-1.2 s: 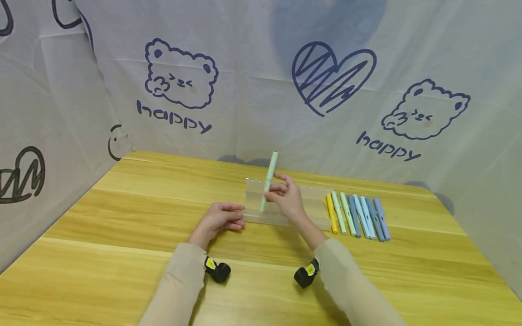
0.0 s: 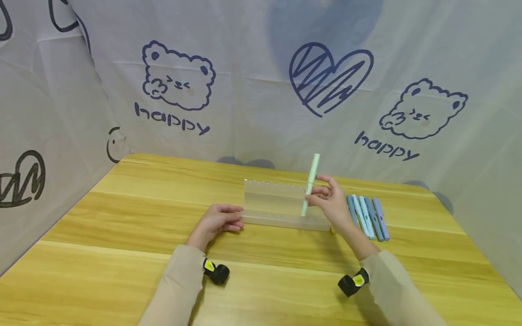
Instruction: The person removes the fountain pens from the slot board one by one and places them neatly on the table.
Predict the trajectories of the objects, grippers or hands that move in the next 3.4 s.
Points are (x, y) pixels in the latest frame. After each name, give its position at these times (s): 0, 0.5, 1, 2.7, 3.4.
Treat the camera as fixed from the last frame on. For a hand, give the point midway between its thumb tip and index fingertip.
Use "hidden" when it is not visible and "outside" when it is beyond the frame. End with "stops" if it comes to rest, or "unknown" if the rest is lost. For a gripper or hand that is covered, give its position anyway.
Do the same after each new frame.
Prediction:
pale green fountain pen: (311, 184) (329, 190) (348, 199) (393, 215) (389, 220)
right hand: (306, 185) (324, 191) (341, 199) (382, 214) (383, 218)

